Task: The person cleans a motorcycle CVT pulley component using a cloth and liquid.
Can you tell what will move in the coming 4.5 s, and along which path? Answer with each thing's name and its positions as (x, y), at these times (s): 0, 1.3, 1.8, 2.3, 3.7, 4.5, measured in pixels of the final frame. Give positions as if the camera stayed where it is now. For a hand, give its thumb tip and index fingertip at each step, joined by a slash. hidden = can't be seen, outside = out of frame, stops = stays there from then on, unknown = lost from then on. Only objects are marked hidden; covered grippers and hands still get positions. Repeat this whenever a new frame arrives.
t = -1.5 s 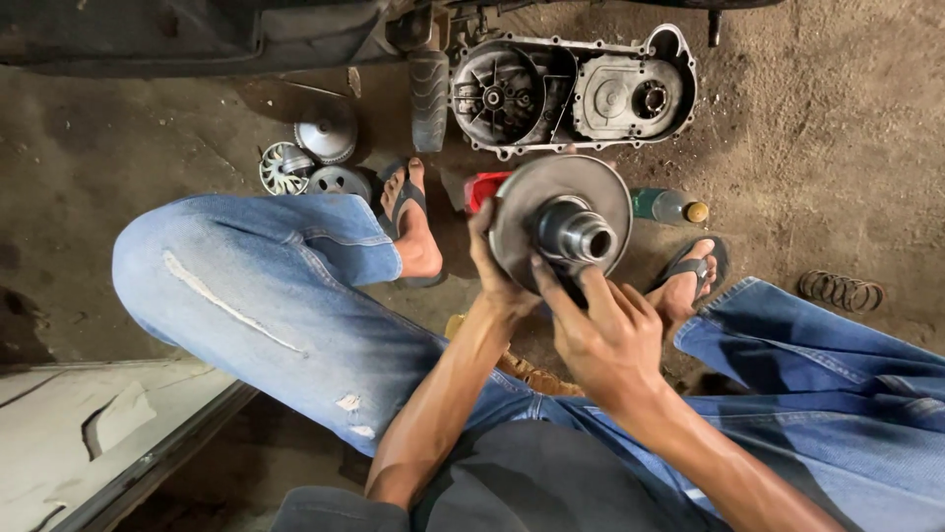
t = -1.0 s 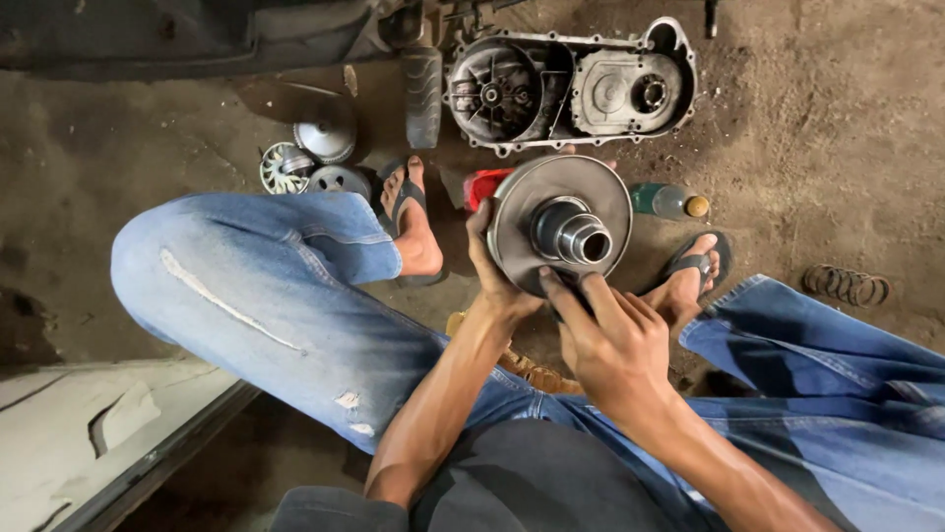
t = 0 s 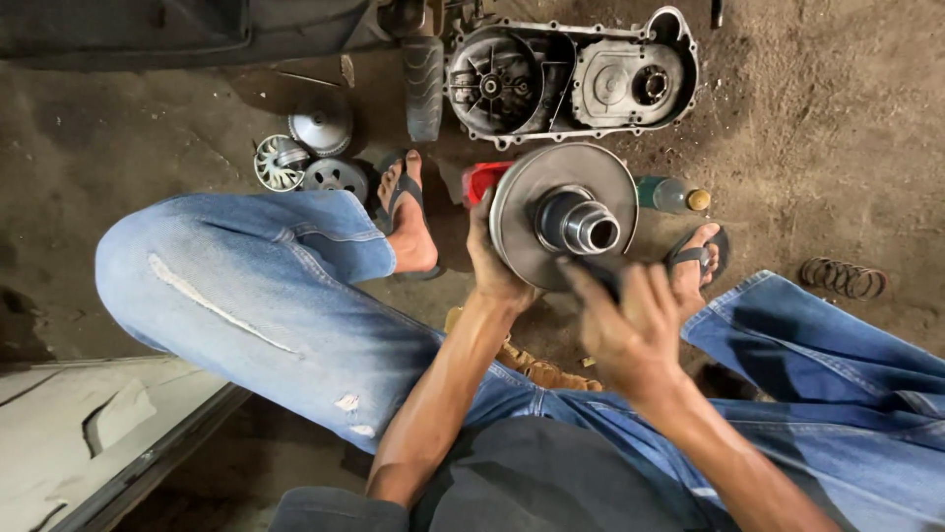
small dark cloth: (596, 273) (621, 267) (572, 288) (602, 278) (625, 303) (587, 280)
left hand: (483, 194)/(542, 174) (485, 189)/(553, 170) (479, 193)/(543, 173) (453, 192)/(542, 164) (478, 194)/(545, 173) (467, 194)/(540, 171)
right hand: (595, 295)/(565, 260) (599, 292)/(580, 260) (582, 304)/(551, 278) (601, 309)/(570, 275) (607, 300)/(591, 272) (598, 317)/(563, 281)

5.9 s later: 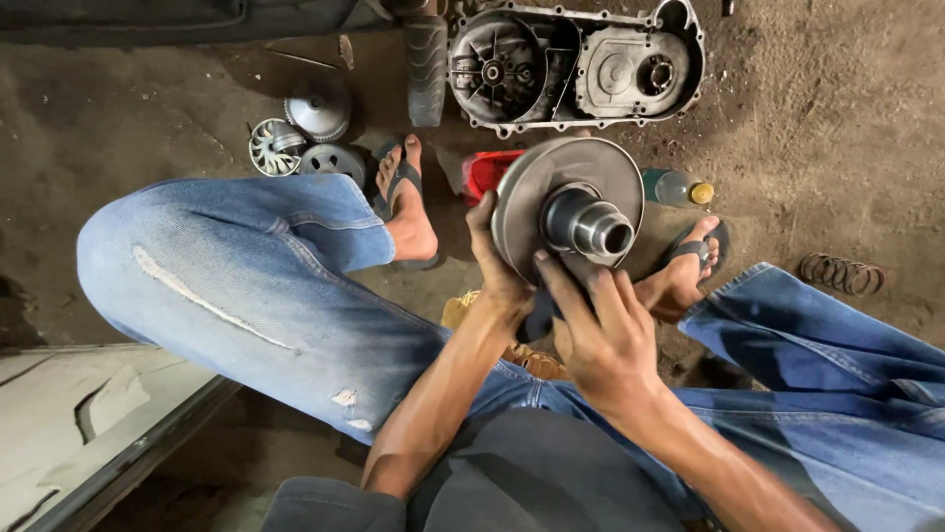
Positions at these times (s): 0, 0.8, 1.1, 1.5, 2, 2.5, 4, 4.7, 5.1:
round metal CVT pulley: (570, 216) (562, 215) (562, 208) (556, 213) (547, 207) (557, 217) stops
small dark cloth: (539, 313) (558, 280) (621, 261) (580, 277) (584, 295) (608, 298) (589, 278) (585, 277) (592, 281)
left hand: (482, 196)/(550, 177) (476, 196)/(549, 180) (469, 196)/(540, 166) (460, 187)/(537, 159) (448, 186)/(505, 146) (457, 196)/(539, 164) (471, 193)/(543, 158) (471, 191)/(539, 169) (471, 192)/(542, 169)
right hand: (560, 314)/(545, 257) (566, 314)/(543, 256) (616, 293)/(588, 254) (601, 311)/(569, 264) (603, 304)/(582, 264) (615, 317)/(597, 266) (590, 319)/(558, 261) (603, 306)/(562, 265) (620, 298)/(582, 257)

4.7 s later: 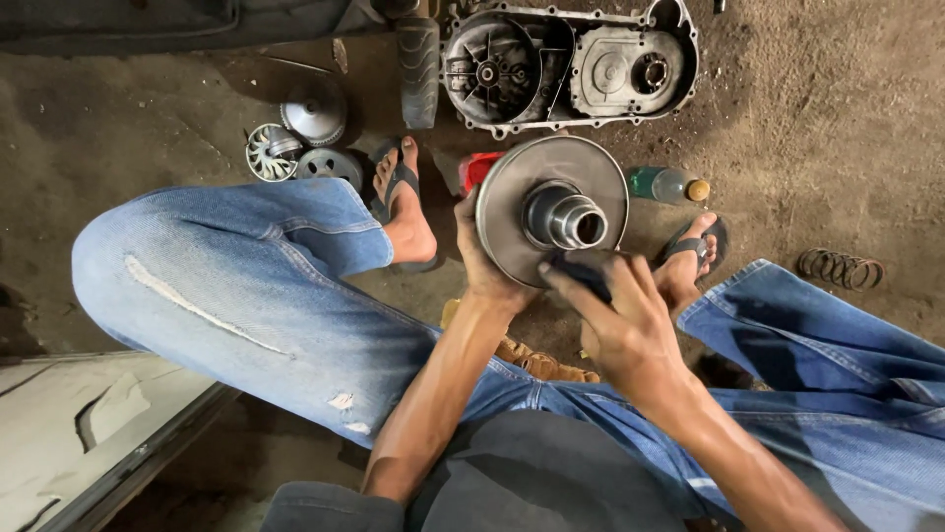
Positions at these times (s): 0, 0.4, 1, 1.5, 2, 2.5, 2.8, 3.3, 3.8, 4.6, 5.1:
small dark cloth: (582, 275) (589, 279) (577, 293) (596, 279) (608, 279) (608, 276) (588, 283) (557, 303) (561, 293) (534, 292) (556, 302)
right hand: (601, 304)/(559, 263) (618, 296)/(578, 255) (595, 309)/(562, 265) (595, 314)/(570, 258) (612, 306)/(589, 255) (617, 308)/(591, 250) (595, 311)/(571, 259) (578, 321)/(546, 265) (572, 311)/(547, 260) (550, 312)/(537, 254) (578, 315)/(549, 261)

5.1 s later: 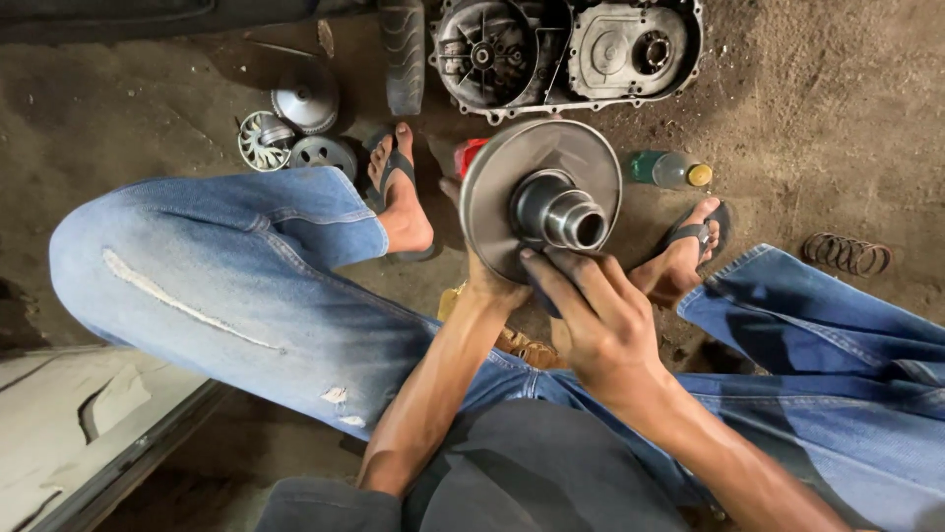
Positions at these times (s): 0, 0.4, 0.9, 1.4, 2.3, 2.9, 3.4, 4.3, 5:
round metal CVT pulley: (542, 201) (563, 207) (561, 209) (564, 206) (549, 203) (536, 201) (529, 197) (531, 201) (549, 208)
small dark cloth: (543, 293) (546, 300) (589, 293) (535, 281) (546, 296) (567, 287) (566, 287) (577, 273) (559, 273)
left hand: (445, 186)/(532, 150) (469, 183)/(542, 165) (471, 186)/(537, 161) (480, 189)/(553, 176) (455, 189)/(527, 162) (442, 177)/(525, 147) (432, 175)/(519, 141) (441, 186)/(516, 152) (456, 191)/(534, 166)
right hand: (566, 306)/(534, 251) (563, 312)/(536, 257) (605, 312)/(577, 249) (556, 301)/(537, 243) (568, 311)/(542, 250) (578, 301)/(554, 255) (579, 304)/(557, 250) (568, 292)/(538, 250) (556, 301)/(522, 249)

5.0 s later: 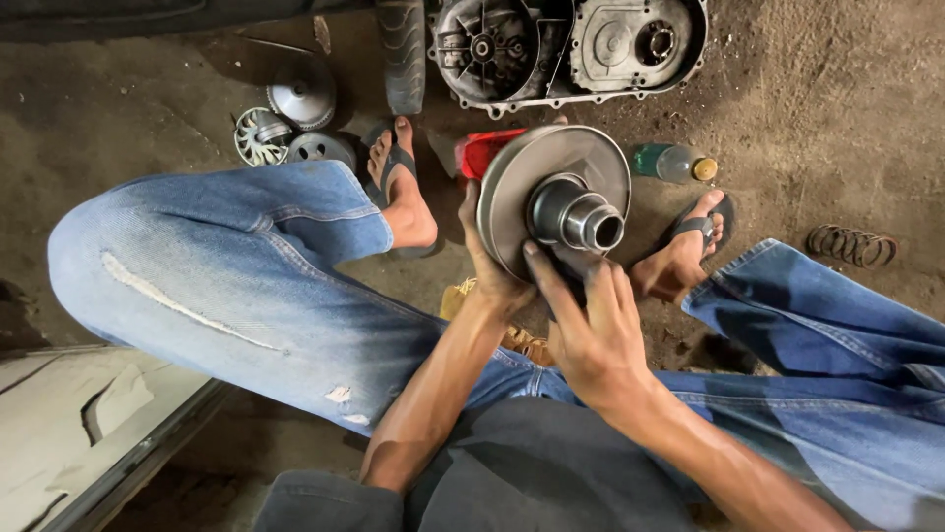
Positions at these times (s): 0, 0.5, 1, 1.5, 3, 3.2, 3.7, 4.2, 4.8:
small dark cloth: (567, 273) (610, 280) (573, 284) (563, 272) (599, 266) (575, 274) (582, 271) (604, 287) (586, 306)
left hand: (460, 188)/(540, 161) (448, 183)/(525, 147) (451, 187)/(528, 156) (456, 194)/(533, 161) (463, 178)/(536, 160) (471, 184)/(533, 163) (468, 184)/(527, 158) (461, 171)/(530, 148) (456, 182)/(528, 155)
right hand: (563, 301)/(530, 250) (598, 289)/(595, 240) (578, 311)/(551, 247) (568, 308)/(537, 244) (597, 301)/(569, 248) (576, 309)/(553, 249) (581, 297)/(569, 240) (600, 297)/(582, 256) (618, 309)/(577, 256)

